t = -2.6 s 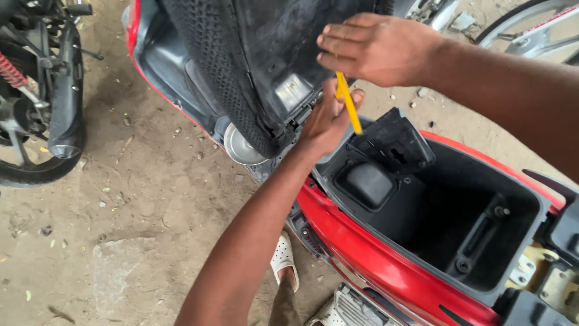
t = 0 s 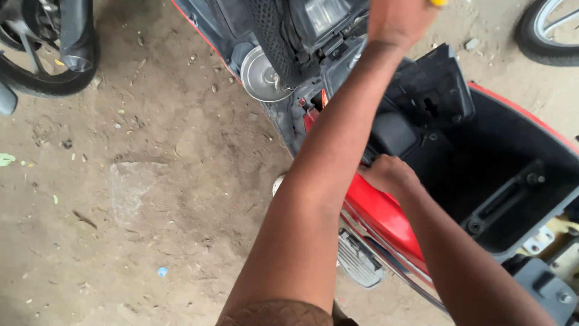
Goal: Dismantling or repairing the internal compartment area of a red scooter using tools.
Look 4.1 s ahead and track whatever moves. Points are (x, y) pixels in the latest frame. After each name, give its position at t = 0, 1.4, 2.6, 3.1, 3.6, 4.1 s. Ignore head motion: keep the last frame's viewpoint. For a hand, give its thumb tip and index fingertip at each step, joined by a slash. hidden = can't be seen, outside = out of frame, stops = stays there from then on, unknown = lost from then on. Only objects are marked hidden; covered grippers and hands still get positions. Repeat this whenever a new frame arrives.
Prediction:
yellow T-handle socket wrench: hidden outside outside (352, 2) (373, 3) outside
right hand: (348, 170)/(378, 176) (349, 168)/(367, 173) (346, 171)/(365, 176) (351, 169)/(372, 175) stops

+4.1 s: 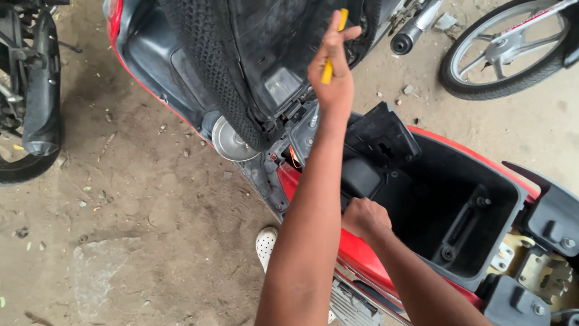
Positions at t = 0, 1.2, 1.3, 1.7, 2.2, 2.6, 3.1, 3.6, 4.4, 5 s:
yellow T-handle socket wrench: (332, 56) (329, 75) (310, 70) (329, 66) (332, 60) (321, 85) (308, 92) (330, 84) (333, 88) (330, 83)
left hand: (334, 40)/(351, 37) (379, 65)/(357, 68) (349, 55)/(335, 59) (324, 45)/(348, 47) (362, 31)/(341, 54) (341, 39)/(325, 74) (309, 43)/(308, 78) (354, 72)/(362, 64) (316, 70)/(343, 76) (352, 77)/(355, 79)

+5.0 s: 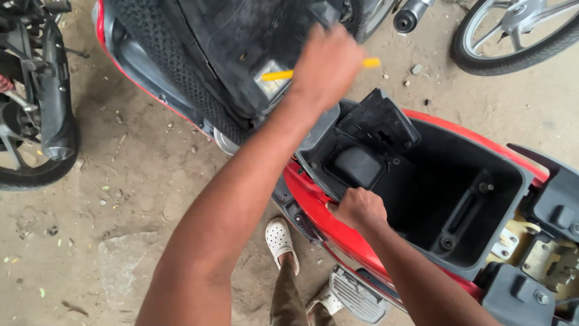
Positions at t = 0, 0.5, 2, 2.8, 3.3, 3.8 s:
yellow T-handle socket wrench: (318, 72) (320, 64) (319, 74) (322, 71) (325, 71) (327, 80)
left hand: (341, 64)/(345, 66) (321, 50)/(327, 30) (304, 41)/(319, 81) (315, 52)/(324, 71) (324, 58)/(324, 78) (323, 65)/(328, 82)
right hand: (328, 206)/(351, 209) (329, 204)/(352, 208) (357, 137)/(358, 127) (321, 65)/(347, 82) (315, 71)/(322, 58) (317, 71)/(345, 73)

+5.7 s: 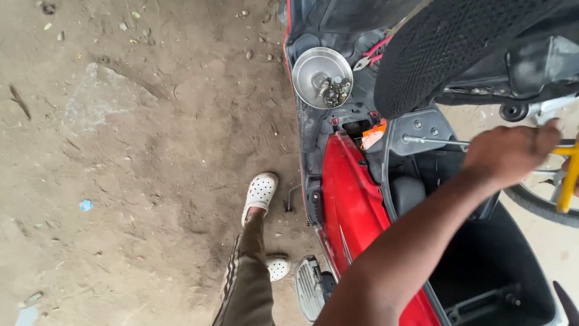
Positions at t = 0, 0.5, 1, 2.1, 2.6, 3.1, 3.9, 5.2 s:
yellow T-handle socket wrench: (516, 147) (515, 139) (519, 140) (520, 156) (506, 160) (505, 156) (488, 155) (486, 149)
left hand: (554, 126)/(529, 164) (545, 115)/(525, 149) (543, 113)/(528, 148) (531, 129)/(509, 159) (510, 135)/(491, 162) (510, 133)/(489, 161) (458, 159)/(459, 151) (444, 168)/(445, 160)

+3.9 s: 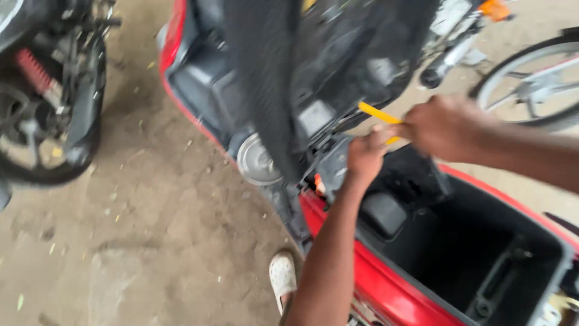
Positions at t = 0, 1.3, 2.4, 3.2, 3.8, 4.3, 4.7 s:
yellow T-handle socket wrench: (394, 136) (384, 135) (416, 120) (397, 113) (389, 111) (393, 114) (382, 125)
left hand: (384, 144)/(381, 137) (374, 162)/(371, 154) (407, 133)/(410, 128) (396, 129)/(398, 125) (385, 126)/(390, 122) (389, 132)/(394, 126) (383, 127)/(390, 121)
right hand: (402, 137)/(414, 136) (414, 132)/(411, 125) (443, 120)/(443, 107) (432, 109)/(429, 105) (417, 112)/(423, 102) (407, 95)/(412, 102) (402, 105)/(414, 109)

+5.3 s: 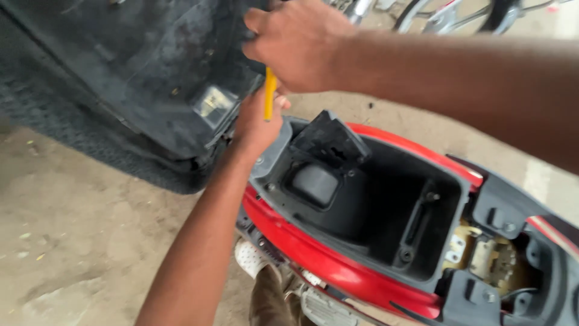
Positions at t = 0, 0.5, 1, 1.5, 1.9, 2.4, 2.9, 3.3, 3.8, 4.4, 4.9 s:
yellow T-handle socket wrench: (271, 83) (270, 81) (274, 75) (276, 80) (288, 85) (282, 92) (286, 88) (278, 88) (285, 93) (274, 93) (277, 98)
left hand: (279, 97)/(281, 90) (276, 98)/(279, 92) (278, 105)/(280, 97) (279, 107)/(284, 102) (278, 111)/(287, 107) (282, 111)/(287, 112) (283, 110)/(289, 110) (280, 116)/(286, 103) (287, 114)/(269, 71) (261, 91)/(280, 89) (279, 93)/(287, 88)
right hand: (278, 83)/(268, 56) (269, 74)/(252, 56) (275, 63)/(281, 58) (281, 67)/(277, 50) (271, 71)/(296, 60) (267, 70)/(285, 64) (272, 76)/(281, 60) (270, 84)/(290, 85) (285, 71)/(295, 49) (289, 99)/(289, 83) (279, 85)/(285, 78)

